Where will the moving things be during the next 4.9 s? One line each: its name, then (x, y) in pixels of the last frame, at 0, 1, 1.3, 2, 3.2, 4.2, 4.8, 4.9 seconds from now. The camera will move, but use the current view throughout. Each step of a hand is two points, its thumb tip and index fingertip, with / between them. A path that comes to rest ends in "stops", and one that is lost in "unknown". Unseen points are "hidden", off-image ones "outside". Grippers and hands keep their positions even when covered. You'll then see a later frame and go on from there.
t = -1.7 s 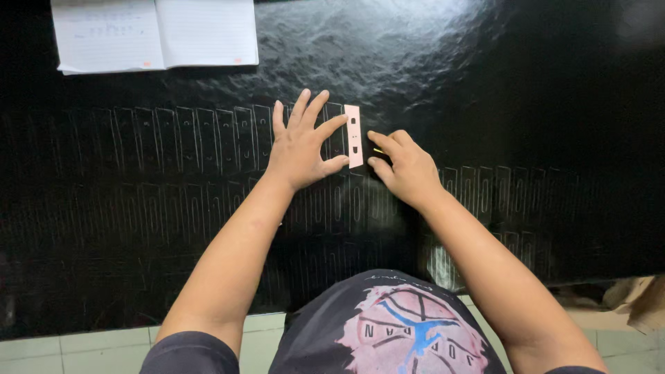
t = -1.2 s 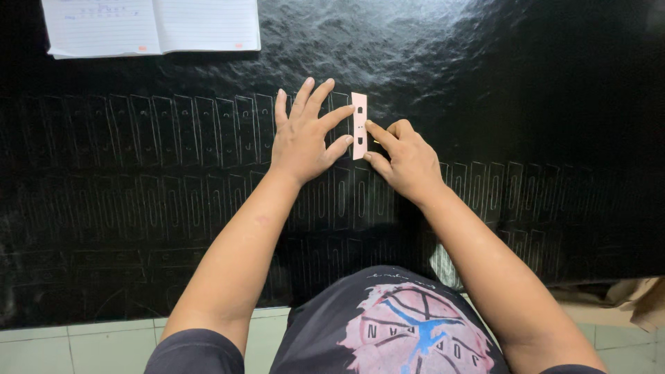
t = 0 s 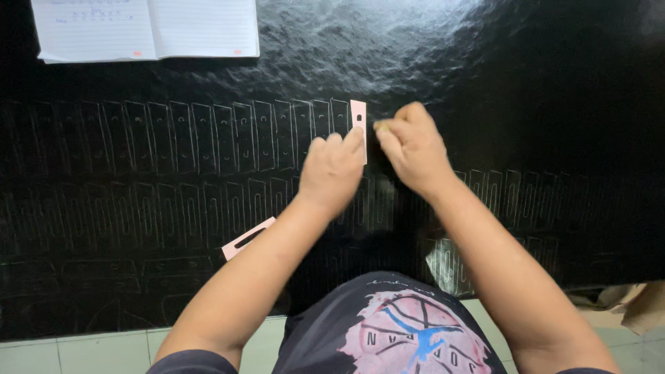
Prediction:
thin gold marking pen: (380, 127) (369, 107) (366, 101) (372, 165) (369, 149) (368, 115) (373, 113) (395, 111)
left hand: (356, 160)/(359, 152) (348, 155)/(353, 138) (349, 154)/(353, 137) (349, 154)/(353, 143) (354, 162)/(351, 138) stops
right hand: (375, 133)/(373, 124) (348, 93)/(347, 92) (364, 96)/(366, 96) (375, 170)/(375, 165) (369, 155)/(371, 151) (370, 119)/(371, 115) (378, 112)/(380, 111) (392, 111)/(392, 112)

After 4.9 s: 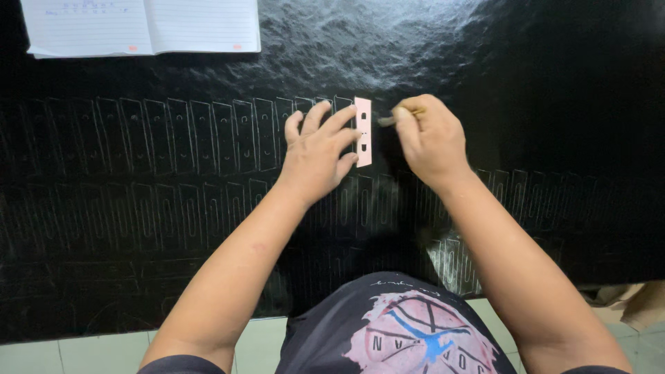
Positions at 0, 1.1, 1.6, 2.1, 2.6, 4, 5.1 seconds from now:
pink card template with two square holes: (364, 132) (389, 132) stops
thin gold marking pen: (403, 112) (405, 158) (407, 156) (406, 157) (399, 122) (400, 159) (399, 146)
left hand: (354, 160)/(355, 137) (377, 151)/(384, 125) (383, 163)/(385, 125) (381, 153)/(387, 126) (384, 160)/(391, 139) (379, 157)/(383, 140) (381, 161)/(379, 137)
right hand: (400, 112)/(400, 113) (392, 165)/(395, 138) (393, 164)/(397, 132) (395, 166)/(394, 133) (405, 119)/(405, 114) (403, 163)/(404, 159) (399, 145)/(401, 141)

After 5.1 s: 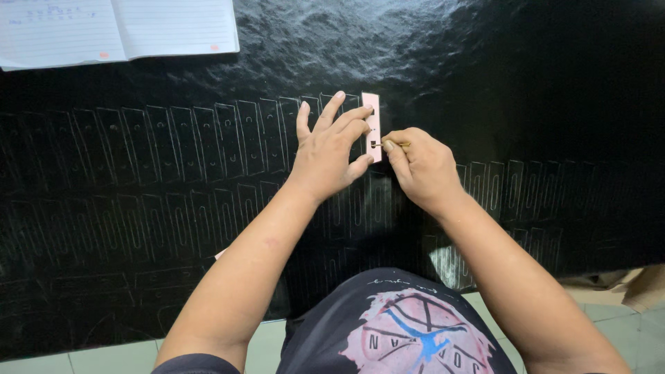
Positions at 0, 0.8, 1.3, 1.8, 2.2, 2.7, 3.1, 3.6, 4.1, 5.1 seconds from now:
pink card template with two square holes: (373, 128) (373, 128) (373, 128) (373, 127) (384, 128) (396, 125) stops
thin gold marking pen: (387, 144) (384, 131) (395, 113) (384, 111) (425, 133) (417, 147) (418, 150) (416, 150) (414, 132) (409, 91)
left hand: (369, 161)/(366, 135) (369, 161)/(365, 139) (369, 162)/(363, 141) (368, 160)/(364, 141) (376, 158)/(380, 113) (389, 149)/(393, 122) (392, 151)/(392, 124) (393, 154)/(394, 122) (394, 154)/(398, 129) (390, 153)/(390, 134)
right hand: (386, 144)/(387, 140) (386, 138)/(387, 133) (391, 114)/(391, 110) (382, 112)/(383, 107) (422, 137)/(416, 124) (410, 157)/(411, 127) (408, 159)/(410, 130) (406, 159)/(408, 131) (420, 114)/(420, 107) (411, 85)/(412, 83)

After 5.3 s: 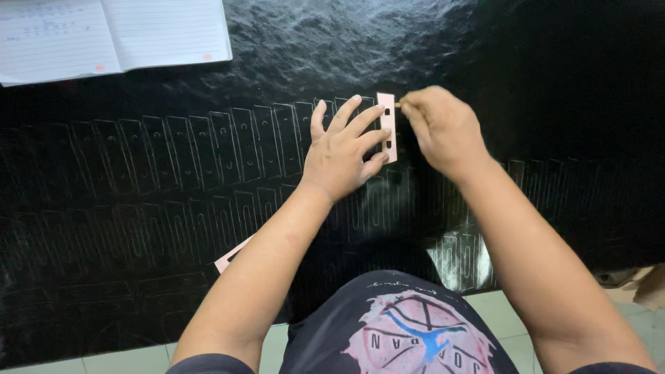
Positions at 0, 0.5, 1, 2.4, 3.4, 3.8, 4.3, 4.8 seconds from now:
pink card template with two square holes: (389, 128) (390, 128) (388, 128) (391, 127) (391, 129) (390, 129) (408, 142) (420, 162)
thin gold marking pen: (401, 105) (408, 162) (394, 162) (411, 115) (408, 146) (409, 151) (483, 218) (527, 288)
left hand: (385, 158)/(385, 136) (386, 158)/(383, 141) (376, 150)/(382, 139) (387, 160)/(384, 126) (385, 163)/(383, 128) (385, 162)/(383, 128) (398, 169)/(396, 131) (405, 238)/(409, 197)
right hand: (405, 109)/(406, 103) (412, 167)/(413, 161) (396, 168)/(397, 161) (409, 118)/(407, 113) (407, 145)/(406, 141) (404, 153)/(406, 148) (488, 225)/(488, 206) (525, 285)/(539, 267)

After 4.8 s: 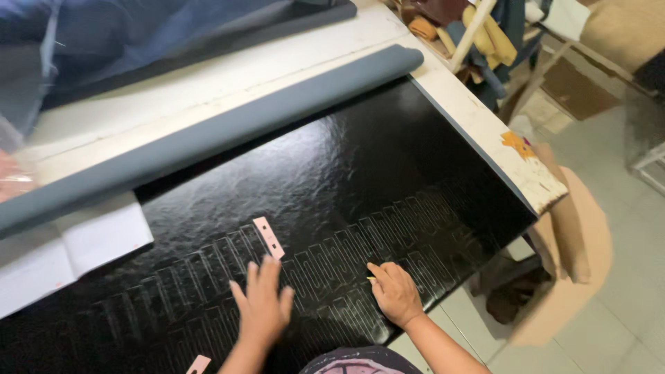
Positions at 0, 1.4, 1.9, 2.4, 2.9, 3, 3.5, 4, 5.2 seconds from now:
pink card template with two square holes: (269, 238) (270, 224) stops
thin gold marking pen: (372, 279) (286, 228) (288, 227) (288, 227) (288, 228) (288, 228) (289, 229) (264, 213) (265, 203)
left hand: (290, 292)/(273, 261) (273, 258)/(263, 239) (279, 236)/(265, 214) (278, 236)/(266, 217) (277, 235)/(267, 217) (277, 236)/(267, 217) (276, 237)/(267, 220) (294, 240)/(277, 226) (275, 242)/(274, 235)
right hand: (371, 279)/(367, 262) (284, 233)/(272, 220) (288, 237)/(275, 218) (288, 238)/(274, 218) (287, 238)/(273, 218) (287, 238)/(273, 219) (288, 239)/(275, 220) (266, 210)/(266, 209) (262, 202)/(262, 201)

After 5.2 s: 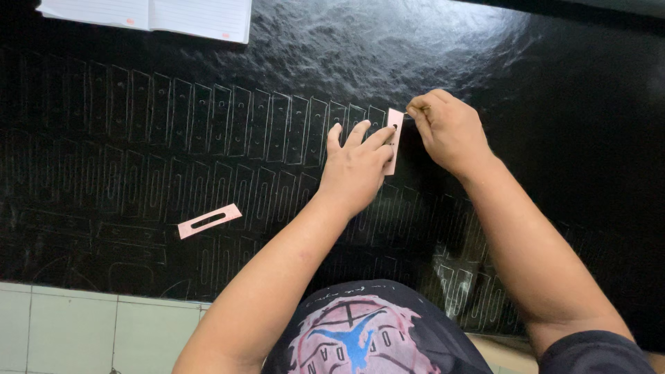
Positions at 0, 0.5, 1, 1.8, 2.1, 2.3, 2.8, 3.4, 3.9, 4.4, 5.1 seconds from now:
thin gold marking pen: (410, 112) (401, 170) (390, 178) (407, 144) (402, 145) (405, 143) (415, 125) (412, 126) (410, 156) (409, 159) (448, 164)
left hand: (381, 167)/(386, 157) (380, 163)/(384, 158) (372, 163)/(385, 160) (380, 177)/(389, 127) (379, 176)/(389, 126) (379, 177)/(391, 137) (380, 177)/(384, 160) (379, 177)/(383, 161) (382, 175)/(383, 159) (383, 176)/(386, 158) (385, 176)/(392, 133)
right hand: (409, 109)/(410, 105) (403, 177)/(404, 172) (392, 184)/(392, 177) (404, 142)/(403, 140) (401, 145)/(402, 142) (408, 143)/(406, 140) (414, 121)/(410, 120) (405, 121)/(405, 119) (407, 155)/(403, 153) (405, 160)/(402, 156) (447, 165)/(439, 154)

